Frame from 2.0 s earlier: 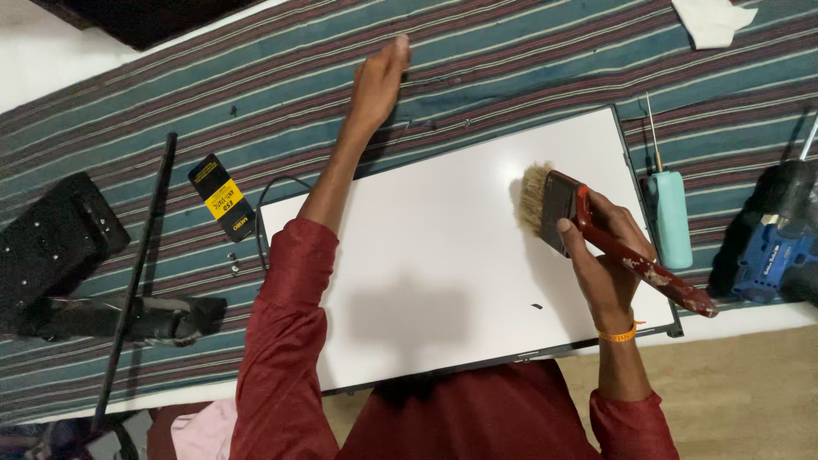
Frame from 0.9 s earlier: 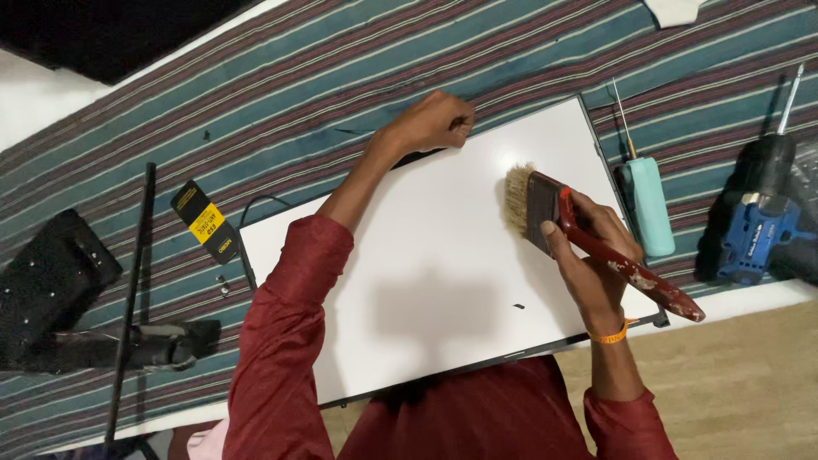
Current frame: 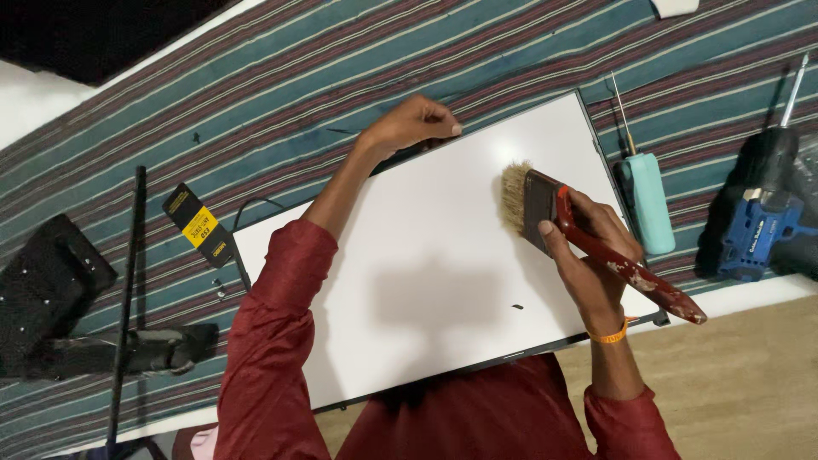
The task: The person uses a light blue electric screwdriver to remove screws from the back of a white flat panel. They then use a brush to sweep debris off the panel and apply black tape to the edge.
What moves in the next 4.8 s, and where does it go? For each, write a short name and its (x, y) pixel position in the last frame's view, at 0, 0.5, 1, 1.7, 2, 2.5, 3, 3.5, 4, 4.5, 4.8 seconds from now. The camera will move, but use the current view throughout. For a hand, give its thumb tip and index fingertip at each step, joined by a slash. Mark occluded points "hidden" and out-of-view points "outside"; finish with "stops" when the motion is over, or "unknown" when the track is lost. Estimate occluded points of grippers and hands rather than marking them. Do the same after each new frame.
paint brush with red handle: (573, 233) (574, 234) (578, 234) (567, 237) (565, 235) (537, 240) (568, 240) (536, 222) (753, 52) (756, 356) (582, 226)
thin scrap of black tape: hidden hidden hidden hidden hidden (393, 128) (431, 96) (442, 76) (338, 77) hidden hidden
left hand: (460, 130)/(455, 139) (459, 134)/(449, 142) (397, 133)/(386, 143) (223, 151)/(228, 158) (90, 156)/(100, 155) (291, 100)/(290, 89) (473, 112)/(458, 123) (448, 68)/(436, 78) (343, 54)/(335, 63) (281, 66)/(292, 56) (385, 66)/(390, 47)
right hand: (544, 221)/(567, 192) (545, 222)/(568, 190) (545, 222)/(570, 191) (539, 225)/(560, 193) (538, 225)/(557, 193) (512, 231)/(529, 199) (542, 227)/(565, 197) (505, 228)/(518, 194) (667, 61)/(701, 11) (700, 346)/(723, 332) (564, 240)/(547, 207)

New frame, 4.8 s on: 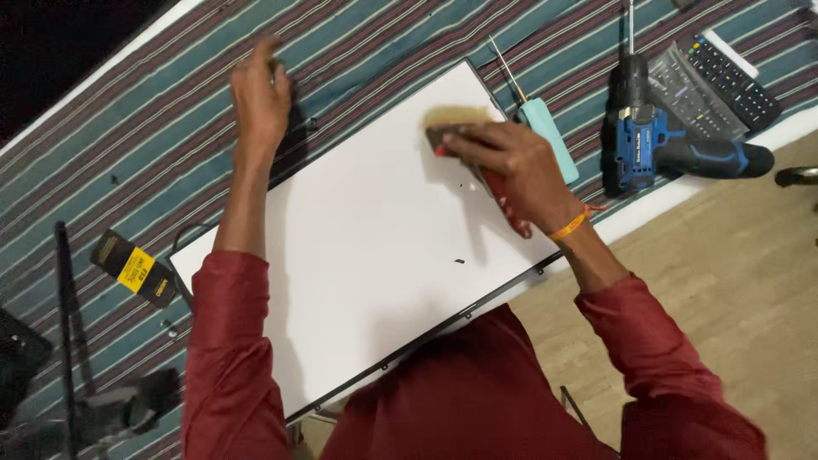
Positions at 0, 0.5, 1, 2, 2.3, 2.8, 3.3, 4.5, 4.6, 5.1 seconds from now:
paint brush with red handle: (476, 160) (473, 274) (634, 226) (692, 246) (691, 268) (690, 264) (694, 263) (695, 277) stops
thin scrap of black tape: hidden hidden (228, 75) (275, 35) (294, 23) outside stops
left hand: (277, 73)/(275, 54) (212, 85)/(220, 75) (198, 63)/(210, 59) (240, 13)/(251, 27) outside/(284, 27) (346, 41)/(334, 31) (405, 49)/(427, 49) (516, 225)/(518, 216) stops
right hand: (467, 178)/(440, 150) (457, 290)/(441, 249) (615, 233)/(643, 203) (651, 246)/(671, 216) (652, 257)/(677, 226) (649, 248)/(676, 220) (658, 246)/(682, 224) (660, 255)/(682, 237) stops

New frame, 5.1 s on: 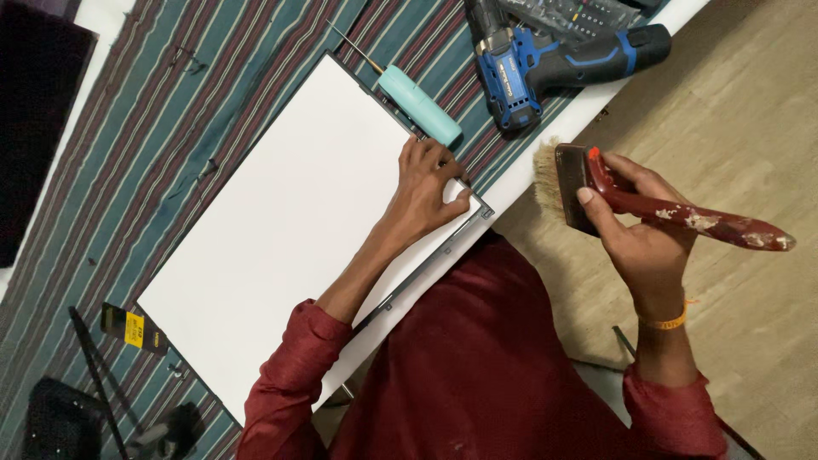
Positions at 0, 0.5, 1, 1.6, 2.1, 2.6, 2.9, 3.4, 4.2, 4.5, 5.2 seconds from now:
paint brush with red handle: (631, 203) (631, 203) (628, 206) (615, 202) (512, 200) (575, 233) (442, 179) (302, 64) (194, 390) (133, 315) (196, 330)
left hand: (461, 195)/(462, 181) (471, 201)/(460, 173) (465, 199)/(458, 174) (463, 198)/(455, 172) (343, 156)/(342, 156) (262, 220)/(268, 216) (193, 312)/(191, 302) (235, 399)/(245, 389) (249, 423)/(275, 376) (238, 427)/(264, 383) (270, 391)/(272, 375)
right hand: (584, 189)/(604, 158) (585, 190)/(606, 157) (581, 194)/(602, 157) (571, 195)/(590, 160) (495, 241)/(516, 224) (531, 229)/(556, 224) (425, 206)/(417, 183) (287, 94)/(290, 75) (206, 408)/(176, 396) (136, 317)/(106, 331) (188, 348)/(182, 328)

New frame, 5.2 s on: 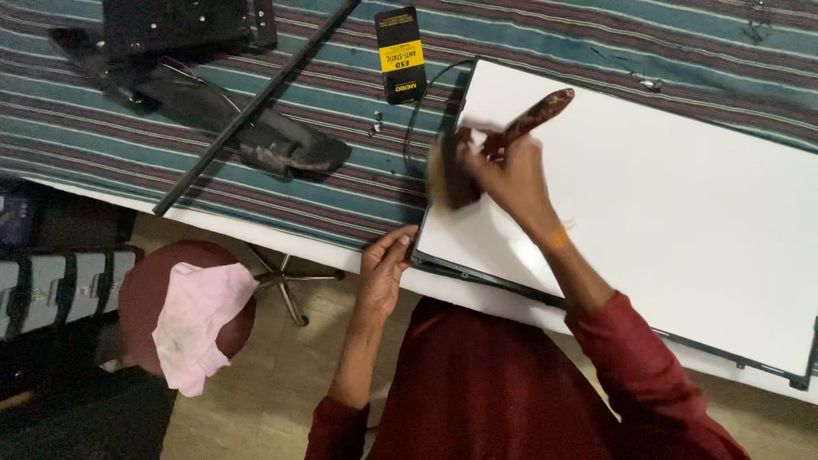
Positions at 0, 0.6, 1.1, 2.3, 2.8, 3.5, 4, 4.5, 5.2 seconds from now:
paint brush with red handle: (488, 148) (649, 225) (648, 231) (592, 186) (497, 180) (789, 203) (424, 302) outside (408, 283)
left hand: (406, 237)/(413, 226) (469, 143)/(469, 103) (471, 137)/(479, 111) (421, 125)/(426, 121) (334, 189)/(346, 187) (394, 218)/(426, 225) (387, 218)/(419, 228) (381, 209)/(403, 212) (338, 221)/(392, 209)
right hand: (467, 148)/(473, 125) (633, 207)/(645, 186) (625, 209)/(640, 197) (562, 183)/(578, 150) (470, 192)/(479, 169) (731, 206)/(747, 180) (435, 315)/(427, 282) outside (418, 295)/(397, 265)

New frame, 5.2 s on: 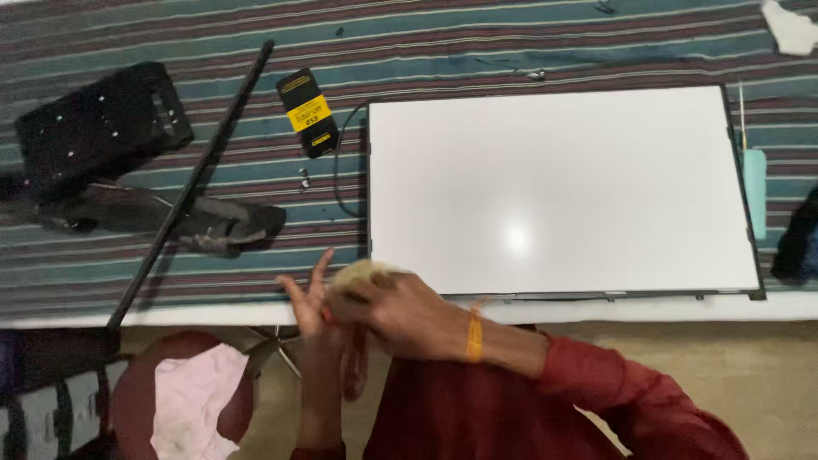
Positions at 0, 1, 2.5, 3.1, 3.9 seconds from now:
paint brush with red handle: (355, 313) (460, 113) (455, 164) (378, 347) (305, 242)
left hand: (283, 276)/(332, 249) (335, 291)/(359, 273) (339, 296)/(358, 283) (318, 298)/(357, 289) (296, 252)/(288, 256)
right hand: (369, 322)/(340, 300) (440, 130)/(440, 117) (422, 170)/(429, 132) (357, 363)/(350, 341) (429, 356)/(425, 326)

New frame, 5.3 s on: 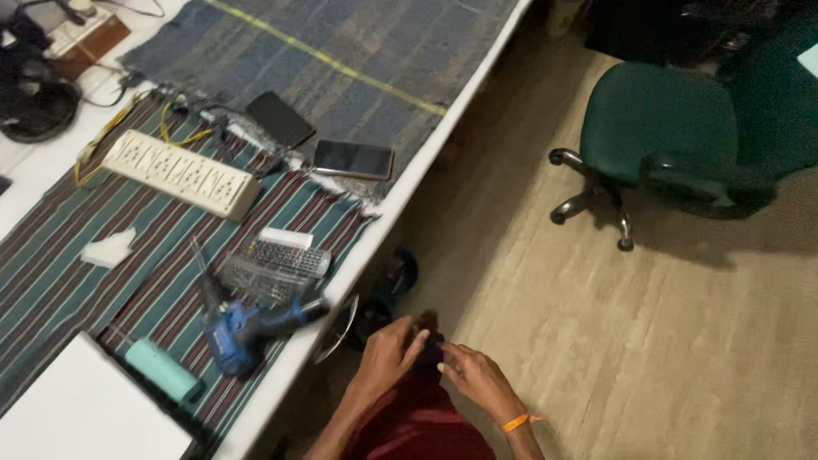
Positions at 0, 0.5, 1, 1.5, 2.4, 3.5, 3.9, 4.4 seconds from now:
wooden drawer with grey front: hidden hidden (494, 145) (484, 200) (395, 290) (395, 290) (446, 304) (467, 262)
black tape roll in plastic packet: hidden hidden hidden hidden (392, 327) (447, 338) (476, 329) (534, 318)
white tape roll: hidden hidden hidden hidden (387, 327) (434, 371) (442, 367) (442, 367)
left hand: (422, 335)/(416, 329) (415, 229)/(408, 232) (378, 240)/(376, 237) (391, 274)/(391, 270) (338, 455)/(336, 455) outside outside/(526, 459) (586, 457)/(593, 451)
right hand: (441, 367)/(442, 344) (438, 251)/(441, 250) (493, 167)/(476, 178) (462, 249)/(437, 257) (453, 438)/(443, 442) (475, 330)/(473, 332) (521, 317)/(515, 316) (522, 327)/(519, 333)

